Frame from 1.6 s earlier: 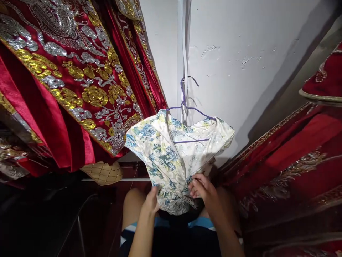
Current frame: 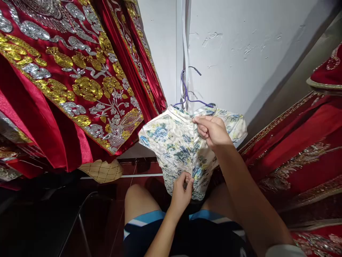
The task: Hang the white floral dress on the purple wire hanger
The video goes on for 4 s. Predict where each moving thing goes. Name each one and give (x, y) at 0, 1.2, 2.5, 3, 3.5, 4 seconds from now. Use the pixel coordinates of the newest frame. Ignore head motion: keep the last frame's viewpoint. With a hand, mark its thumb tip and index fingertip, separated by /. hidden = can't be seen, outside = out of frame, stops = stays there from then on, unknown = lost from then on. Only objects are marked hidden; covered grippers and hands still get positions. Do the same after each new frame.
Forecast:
white floral dress: (188, 146) (183, 145) (185, 201) (188, 176) (172, 160) (180, 159)
purple wire hanger: (188, 109) (184, 114) (182, 112) (182, 112) (182, 112) (192, 114)
left hand: (193, 178)/(192, 183) (129, 138)/(129, 139) (192, 188)/(192, 179) (170, 179)/(159, 183) (144, 149)/(144, 156) (161, 125)/(164, 119)
right hand: (194, 118)/(195, 123) (188, 158)/(191, 164) (195, 177)/(187, 191) (200, 160)/(200, 160) (199, 130)/(196, 133) (208, 136)/(208, 139)

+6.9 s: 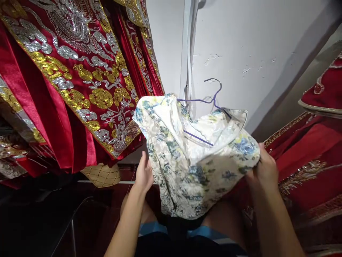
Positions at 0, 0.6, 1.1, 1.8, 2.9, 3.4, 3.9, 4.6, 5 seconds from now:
white floral dress: (191, 157) (187, 161) (181, 161) (191, 154) (187, 158) (186, 149) (190, 157) (187, 200) (189, 196)
purple wire hanger: (206, 116) (191, 125) (190, 125) (191, 121) (195, 112) (193, 120) (188, 123) stops
left hand: (145, 152)/(156, 151) (168, 175)/(166, 167) (169, 178)/(161, 168) (183, 184)/(184, 181) (194, 125)/(197, 126) (156, 111)/(156, 114) (145, 156)/(146, 154) (205, 188)/(208, 193) (181, 196)/(182, 195)
right hand: (256, 142)/(248, 145) (243, 168)/(239, 167) (188, 178)/(187, 189) (182, 181)/(179, 187) (199, 137)/(195, 143) (194, 151)/(192, 157) (193, 173)/(191, 182) (199, 177)/(186, 180) (195, 183)/(195, 180)

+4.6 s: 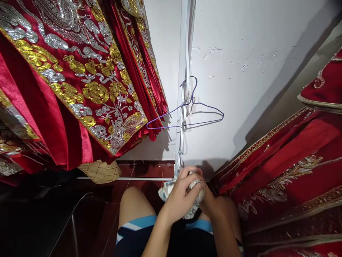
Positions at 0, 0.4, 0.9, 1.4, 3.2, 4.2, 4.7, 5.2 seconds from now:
white floral dress: (184, 194) (186, 190) (176, 164) (177, 164) (200, 154) hidden hidden (172, 160)
left hand: (202, 183)/(205, 188) (179, 190)/(180, 189) (152, 164)/(153, 165) (142, 155)/(144, 161) (148, 134)/(148, 128) unknown
right hand: (197, 172)/(184, 175) (192, 178)/(193, 175) (195, 134)/(192, 134) (194, 137)/(193, 138) (259, 129)/(244, 125) unknown

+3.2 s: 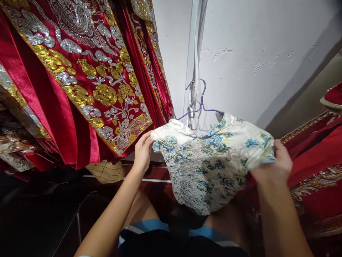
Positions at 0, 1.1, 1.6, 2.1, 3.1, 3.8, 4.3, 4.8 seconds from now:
white floral dress: (207, 158) hidden hidden (178, 163) (183, 152) (188, 153) (186, 154) (184, 151)
purple wire hanger: (201, 118) hidden hidden (191, 120) (188, 122) (191, 112) (191, 112) (184, 122)

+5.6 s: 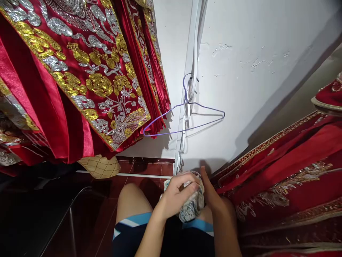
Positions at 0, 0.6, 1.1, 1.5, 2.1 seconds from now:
white floral dress: (187, 200) (194, 192) (174, 162) (175, 156) (185, 158)
left hand: (198, 183)/(201, 191) (184, 196)/(185, 198) (150, 160)/(147, 165) (143, 139)/(147, 147) (163, 120)/(163, 121)
right hand: (200, 167)/(187, 182) (195, 180)/(197, 177) (194, 130)/(191, 131) (201, 135)/(210, 141) (218, 130)/(232, 114)

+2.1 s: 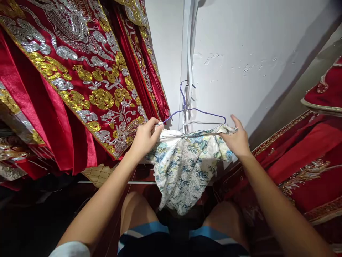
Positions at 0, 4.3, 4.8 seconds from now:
white floral dress: (186, 163) (177, 153) (177, 151)
purple wire hanger: (187, 120) (193, 116) (194, 122)
left hand: (162, 127)/(162, 128) (169, 174)/(177, 171) (172, 172)/(172, 166)
right hand: (217, 133)/(229, 117) (203, 178)/(202, 173) (188, 166)/(190, 176)

